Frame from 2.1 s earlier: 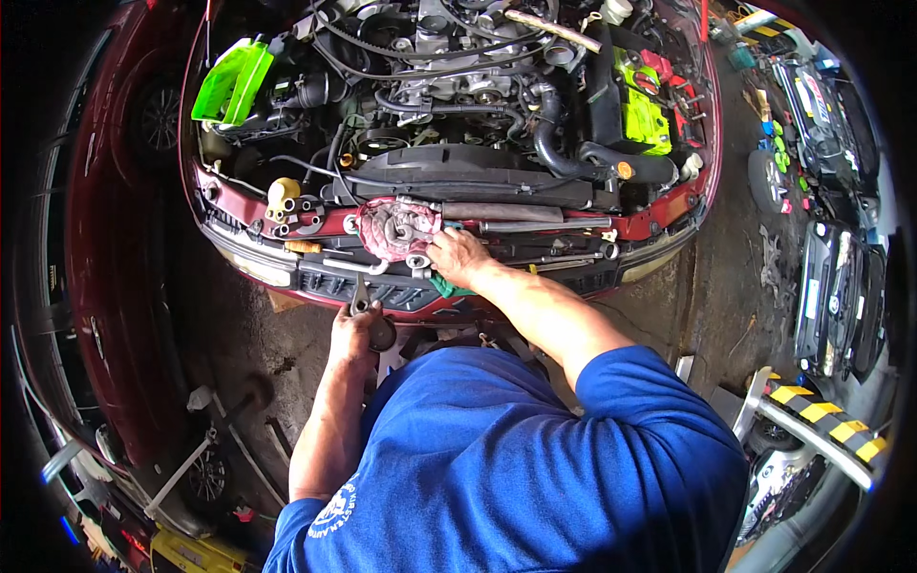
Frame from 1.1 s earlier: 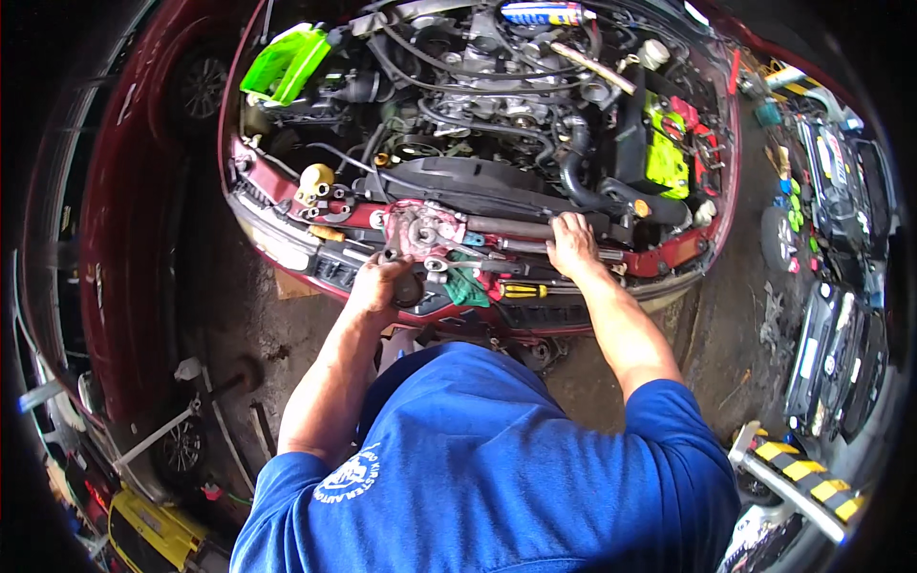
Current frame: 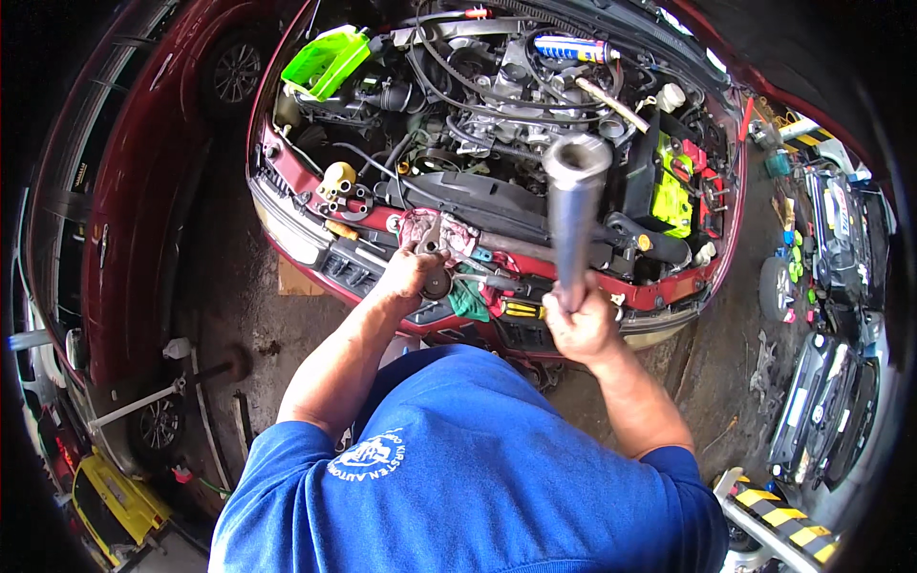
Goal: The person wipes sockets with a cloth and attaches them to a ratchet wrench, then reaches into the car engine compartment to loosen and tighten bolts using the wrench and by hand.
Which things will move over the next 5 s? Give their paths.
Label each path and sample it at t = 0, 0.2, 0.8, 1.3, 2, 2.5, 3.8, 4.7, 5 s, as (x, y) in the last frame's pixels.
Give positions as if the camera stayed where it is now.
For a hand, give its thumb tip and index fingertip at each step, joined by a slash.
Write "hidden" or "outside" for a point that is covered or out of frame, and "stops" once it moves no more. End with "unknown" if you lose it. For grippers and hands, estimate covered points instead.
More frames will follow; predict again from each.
metal pipe: (573, 229) (472, 244) (569, 202) (488, 264) (536, 274) stops
tensioner pulley with pointed bracket: (433, 265) (434, 271) (434, 265) (436, 275) (403, 292) (399, 295) (372, 281) (338, 325) (321, 333)
short steel socket: (430, 246) (429, 247) (426, 249) (432, 250) (385, 285) (391, 287) (477, 263) (408, 224) (371, 214)
left hand: (443, 249)/(441, 236) (445, 266)/(449, 244) (443, 247)/(449, 236) (452, 252)/(451, 244) (418, 284)/(417, 264) (414, 286)/(404, 271) (390, 280)/(370, 269) (343, 323)/(347, 309) (324, 331)/(330, 315)
right hand: (547, 297)/(558, 284) (526, 295)/(544, 288) (542, 277)/(545, 275) (530, 311)/(545, 303) (568, 290)/(574, 275) (566, 285)/(577, 266) (468, 274)/(460, 272) (411, 229)/(412, 222) (370, 219)/(374, 211)

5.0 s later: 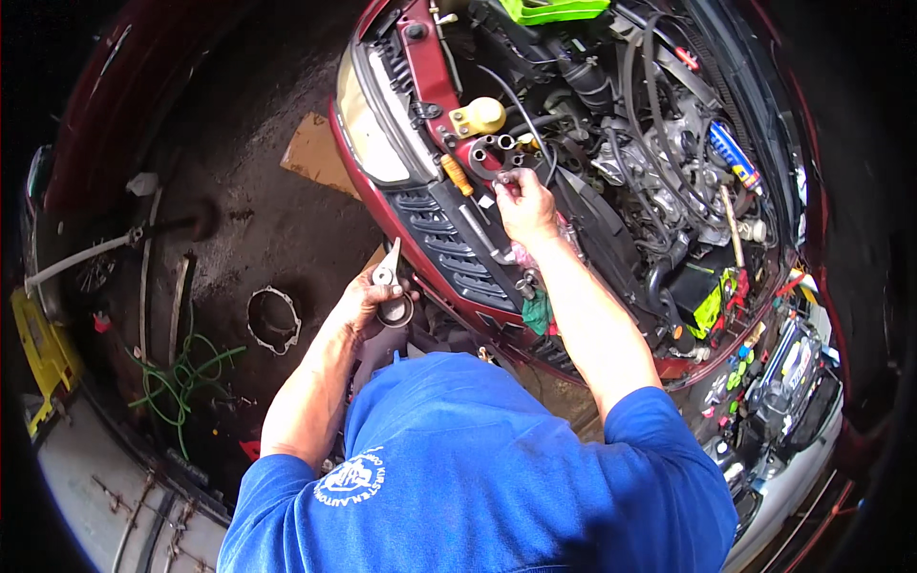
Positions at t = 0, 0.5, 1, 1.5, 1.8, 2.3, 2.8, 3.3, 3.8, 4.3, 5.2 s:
tensioner pulley with pointed bracket: (391, 286) (384, 279) (420, 272) (519, 325) (575, 356) (655, 343) (725, 313) (725, 302) (721, 310) stops
left hand: (401, 289)/(406, 266) (392, 286)/(400, 254) (427, 291)/(428, 252) (475, 327)/(513, 288) (532, 351)/(589, 334) (598, 340)/(647, 318) (357, 301)/(352, 257) (350, 325)/(338, 291) (379, 303)/(373, 270) (420, 267)/(438, 254) (444, 295)/(438, 263)
right hand: (502, 183)/(509, 176) (494, 175)/(502, 161) (464, 262)/(475, 241) (512, 318)/(511, 308) (548, 336)/(539, 330) (640, 338)/(640, 335) (715, 303)/(716, 305) (713, 291)/(711, 296) (682, 335)/(691, 341) (655, 343)/(662, 350) (626, 330)/(637, 329)

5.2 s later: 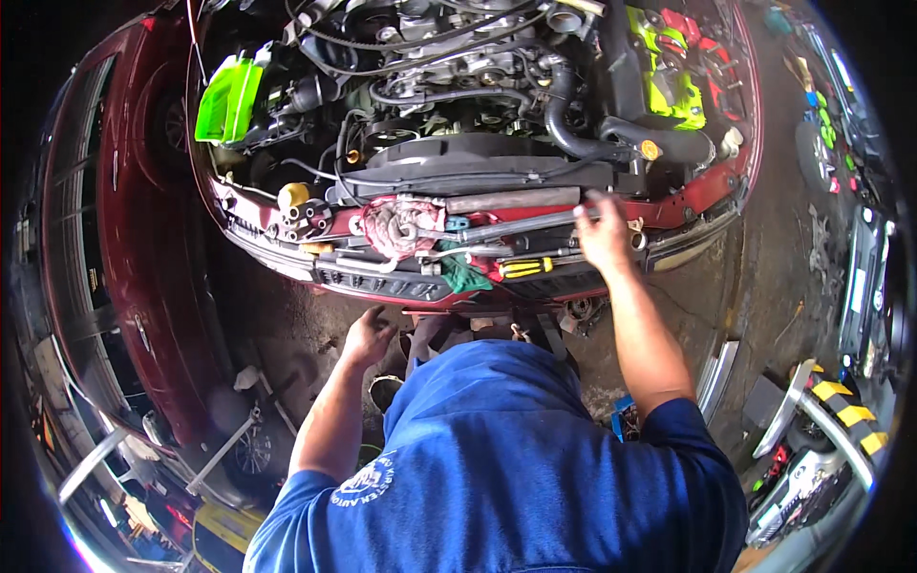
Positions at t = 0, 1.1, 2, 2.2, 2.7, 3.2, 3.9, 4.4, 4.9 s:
ratchet wrench: (447, 252) (447, 252) (447, 252) (447, 252) (447, 252) (447, 252) (443, 254) (423, 244) (418, 262)
slim chrome socket: hidden hidden hidden hidden hidden (316, 207) (322, 258) (380, 280) (412, 265)
left hand: (393, 326)/(378, 305) (393, 313)/(390, 304) (388, 320)/(382, 311) (381, 320)/(375, 314) (320, 258)/(319, 258) (324, 204)/(311, 203) (319, 256)/(319, 247) (372, 284)/(373, 279) (407, 266)/(412, 259)
right hand: (577, 204)/(590, 190) (484, 192)/(489, 179) (593, 264)/(603, 265) (595, 248)/(608, 247) (604, 248)/(615, 245) (593, 262)/(606, 255) (477, 253)/(477, 246) (433, 258)/(424, 239) (429, 265)/(419, 240)

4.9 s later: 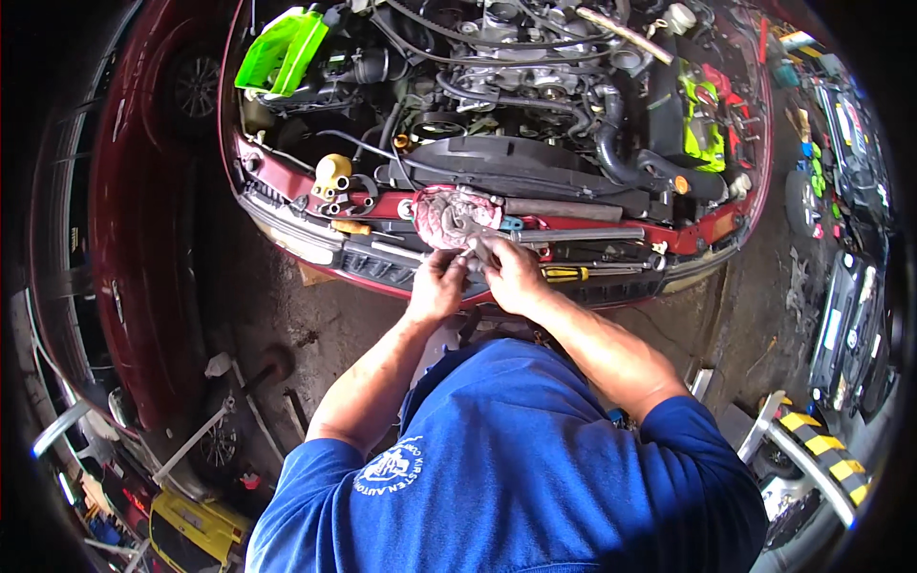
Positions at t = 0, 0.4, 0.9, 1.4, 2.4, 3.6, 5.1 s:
ratchet wrench: (481, 252) (568, 249) (604, 275) (598, 254) (528, 141) hidden hidden
left hand: (462, 256)/(466, 250) (473, 273)/(458, 245) (467, 256)/(449, 239) (368, 196)/(366, 190) (435, 165)/(417, 145) (429, 172)/(414, 152) (428, 174)/(414, 153)
right hand: (487, 258)/(483, 232) (555, 241)/(557, 230) (595, 266)/(599, 261) (585, 250)/(587, 247) (537, 148)/(540, 149) (510, 182)/(509, 175) (527, 196)/(532, 183)

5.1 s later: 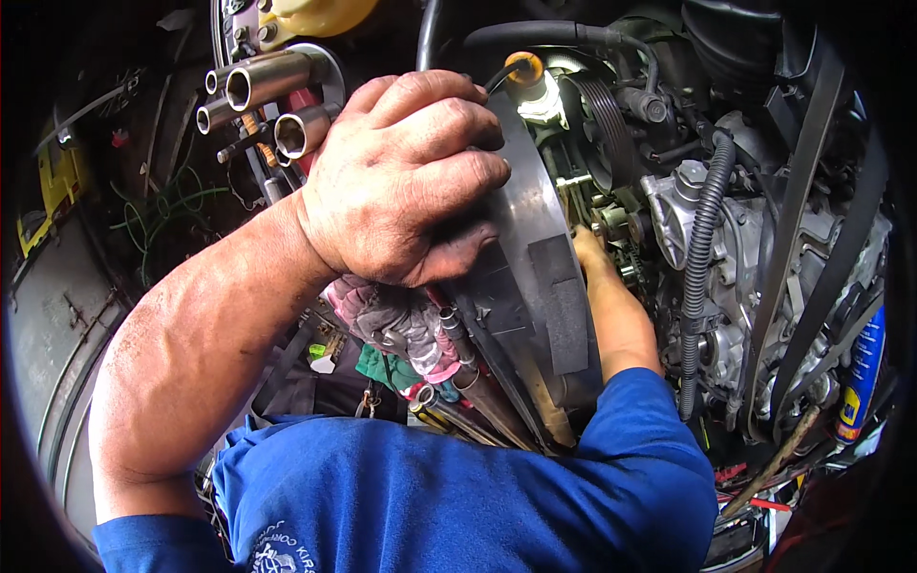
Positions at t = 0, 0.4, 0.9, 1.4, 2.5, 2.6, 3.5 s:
left hand: (470, 219)/(510, 161) (470, 227)/(511, 168) (474, 232)/(512, 172) (461, 226)/(499, 168) (467, 242)/(505, 180) (463, 242)/(501, 180) (488, 257)/(531, 191)
right hand: (558, 233)/(580, 225) (560, 231)/(577, 235) (557, 238)/(571, 245) (556, 232)/(567, 247) (562, 220)/(578, 219) (562, 221)/(579, 224) (581, 249)/(596, 247)

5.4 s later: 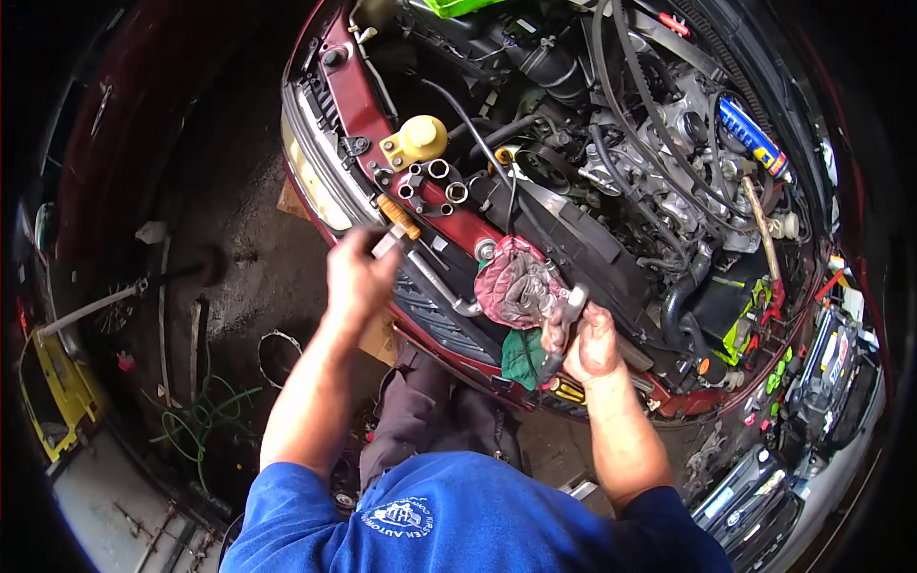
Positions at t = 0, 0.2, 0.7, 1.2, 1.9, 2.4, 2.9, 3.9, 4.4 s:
ratchet wrench: (566, 321) (566, 330) (561, 342) (550, 341) (581, 319) (611, 254) hidden hidden hidden
chrome socket: (387, 244) (393, 170) (411, 171) stops
deep chrome socket: (417, 205) (417, 205) (439, 212) (480, 271) (560, 295) hidden hidden hidden hidden
left hand: (409, 247)/(401, 236) (398, 168)/(385, 170) (446, 212)/(422, 190) (495, 268)/(491, 269) (568, 286)/(569, 268) (532, 196)/(537, 175) (538, 206)/(539, 177) stops
right hand: (591, 299)/(557, 316) (584, 312)/(560, 320) (575, 324)/(551, 328) (565, 323)/(535, 325) (602, 303)/(575, 313) (604, 253)/(612, 256) (556, 256)/(562, 248) (545, 239)/(551, 232) (541, 241)/(549, 234)

